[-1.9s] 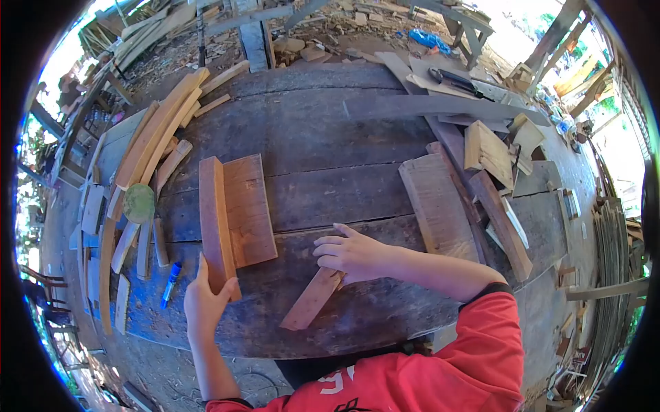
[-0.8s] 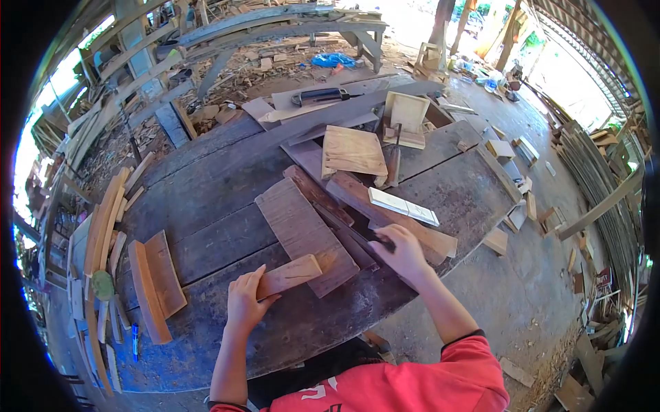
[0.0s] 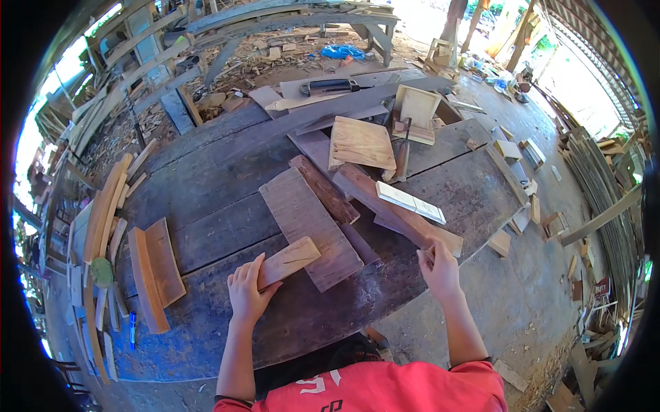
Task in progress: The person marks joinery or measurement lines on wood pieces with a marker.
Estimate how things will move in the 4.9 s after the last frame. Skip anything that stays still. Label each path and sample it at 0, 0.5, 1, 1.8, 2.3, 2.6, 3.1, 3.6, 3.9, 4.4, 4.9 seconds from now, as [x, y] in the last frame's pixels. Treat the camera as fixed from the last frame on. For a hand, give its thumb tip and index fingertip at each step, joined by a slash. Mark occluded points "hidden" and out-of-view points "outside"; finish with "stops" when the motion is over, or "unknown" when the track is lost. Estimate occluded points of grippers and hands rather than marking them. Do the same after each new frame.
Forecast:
short tan wood piece: [286, 263] [287, 262] [271, 256] [204, 275] stops
thin long-bladed hand saw: [385, 219] [359, 137] [358, 153] [354, 183] [351, 166] [336, 170] [277, 185] [265, 198] [262, 201] [255, 192] [252, 194]
pale marked wood strip: [410, 203] [394, 194] [350, 197] [304, 245] [312, 234] [304, 234] [265, 258] [251, 247] [246, 240] stops
wide brown wooden board: [310, 228] [310, 228] [310, 228] [310, 228] [311, 227] [300, 234] [260, 260] [258, 254] stops
left hand: [279, 285]/[262, 256] [278, 285]/[261, 256] [264, 281]/[245, 253] [276, 285]/[249, 250] [301, 247]/[278, 205] [302, 242]/[262, 212] [264, 270]/[225, 245] [278, 240]/[253, 216] [271, 232]/[251, 208] stops
right hand: [419, 255]/[427, 247] [391, 211]/[409, 194] [354, 224]/[356, 192] [350, 234]/[360, 238] [347, 235]/[361, 252] [332, 238]/[338, 253] [291, 255]/[305, 270] [297, 250]/[301, 253] [288, 234]/[299, 236] [281, 224]/[294, 229] [283, 226]/[294, 230]

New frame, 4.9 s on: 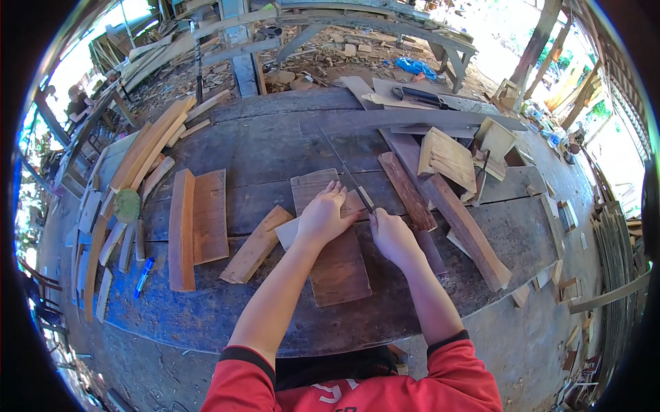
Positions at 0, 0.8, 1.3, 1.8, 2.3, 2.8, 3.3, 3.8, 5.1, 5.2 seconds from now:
thin long-bladed hand saw: [348, 173] [355, 195] [361, 212] [346, 179] [346, 189] [357, 219] [352, 205] [319, 167] [301, 219] [302, 219]
left hand: [357, 216]/[342, 188] [358, 216]/[343, 188] [357, 214]/[343, 187] [355, 210]/[341, 186] stops
right hand: [373, 215]/[379, 222] [386, 240]/[391, 244] [395, 264]/[402, 267] [369, 210]/[374, 217] [379, 226]/[384, 230] [407, 265]/[413, 269] [389, 235]/[395, 239] [363, 200]/[367, 205] [391, 245]/[398, 250] [392, 246]/[398, 250]

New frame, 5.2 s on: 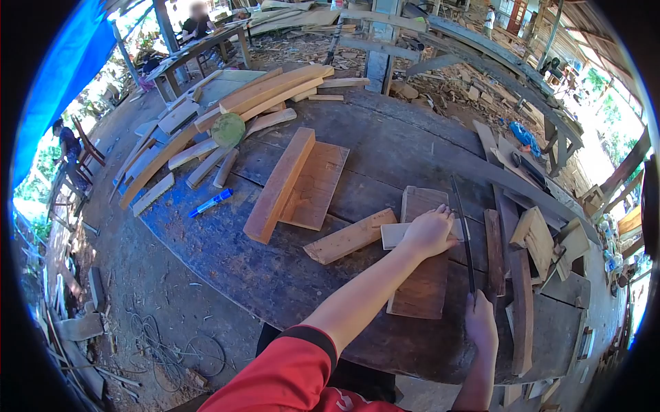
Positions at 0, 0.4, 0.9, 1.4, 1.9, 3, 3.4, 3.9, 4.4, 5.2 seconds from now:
long reddish wooden block: [280, 184] [280, 184] [280, 184] [280, 184] [280, 184] [280, 184] [280, 184] [287, 177] [275, 204] [308, 125]
short tan wood piece: [351, 236] [351, 236] [351, 236] [351, 236] [351, 236] [379, 229] [401, 243] stops
thin long-bladed hand saw: [465, 239] [466, 239] [466, 239] [466, 237] [465, 234] [461, 253] stops
right hand: [472, 294]/[472, 300] [473, 294]/[472, 300] [472, 291]/[473, 299] [472, 290]/[472, 298] [470, 288]/[468, 295] [469, 283]/[480, 281] [443, 254]/[460, 244] [284, 127]/[320, 120] [266, 160]/[288, 167] [305, 98]/[320, 104]

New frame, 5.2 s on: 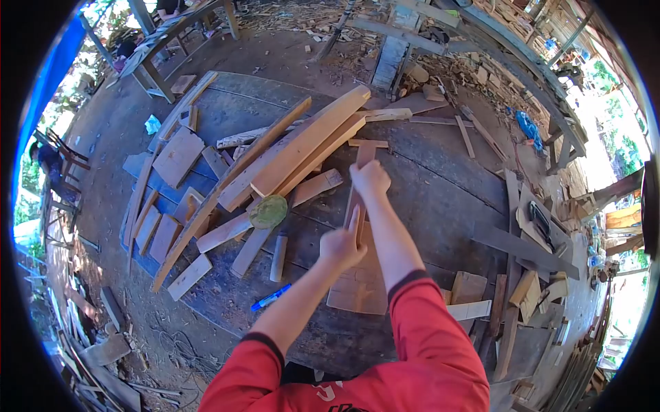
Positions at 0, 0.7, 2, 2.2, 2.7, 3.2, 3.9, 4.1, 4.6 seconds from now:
long reddish wooden block: [359, 198] [343, 319] [353, 313] [370, 259] [382, 245] [364, 304] [390, 247] [373, 313] [389, 244]
left hand: [362, 245]/[354, 206] [336, 370]/[333, 340] [342, 365]/[340, 333] [364, 313]/[361, 273] [369, 306]/[368, 265] [358, 349]/[352, 317] [389, 297]/[383, 256] [368, 364]/[363, 329] [395, 285]/[386, 244]
right hand: [355, 165]/[372, 169] [338, 293]/[358, 297] [349, 288]/[368, 293] [365, 226]/[383, 231] [380, 210]/[400, 218] [361, 284]/[377, 289] [390, 214]/[408, 220] [369, 295]/[387, 298] [385, 212]/[401, 216]

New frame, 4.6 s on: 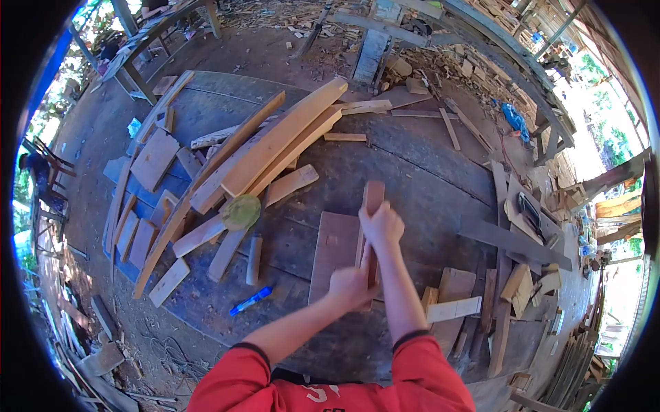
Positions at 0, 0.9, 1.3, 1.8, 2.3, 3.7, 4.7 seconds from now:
long reddish wooden block: [369, 242] [355, 340] [379, 207] [371, 252] [341, 313] [330, 264] [305, 326]
left hand: [376, 285]/[364, 242] [354, 385]/[350, 351] [387, 250]/[374, 208] [372, 300]/[365, 250] [340, 361]/[331, 322] [335, 319]/[322, 275] [307, 373]/[294, 336]
right hand: [363, 208]/[381, 212] [355, 317]/[373, 319] [374, 179]/[389, 183] [368, 212]/[386, 216] [337, 289]/[357, 291] [325, 238]/[345, 240] [300, 302]/[321, 303]

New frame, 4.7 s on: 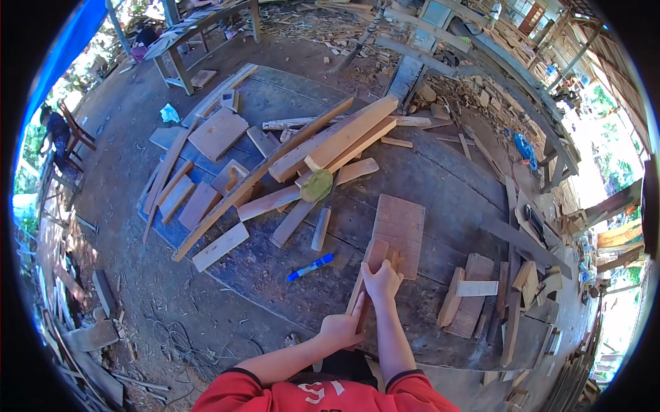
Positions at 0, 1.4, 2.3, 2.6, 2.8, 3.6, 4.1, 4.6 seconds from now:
long reddish wooden block: [367, 285] [384, 269] [400, 268] [392, 286] [403, 247] [403, 263] [409, 250] [420, 178]
left hand: [365, 333]/[359, 294] [381, 316]/[377, 275] [395, 315]/[393, 270] [387, 333]/[386, 292] [403, 290]/[398, 251] [404, 309]/[400, 264] [409, 295]/[404, 256] [428, 212]/[420, 177]
right hand: [364, 264]/[380, 268] [382, 249]/[395, 253] [398, 240]/[411, 245] [391, 265]/[404, 269] [401, 226]/[412, 231] [403, 238]/[415, 241] [406, 232]/[418, 237] [415, 161]/[424, 164]

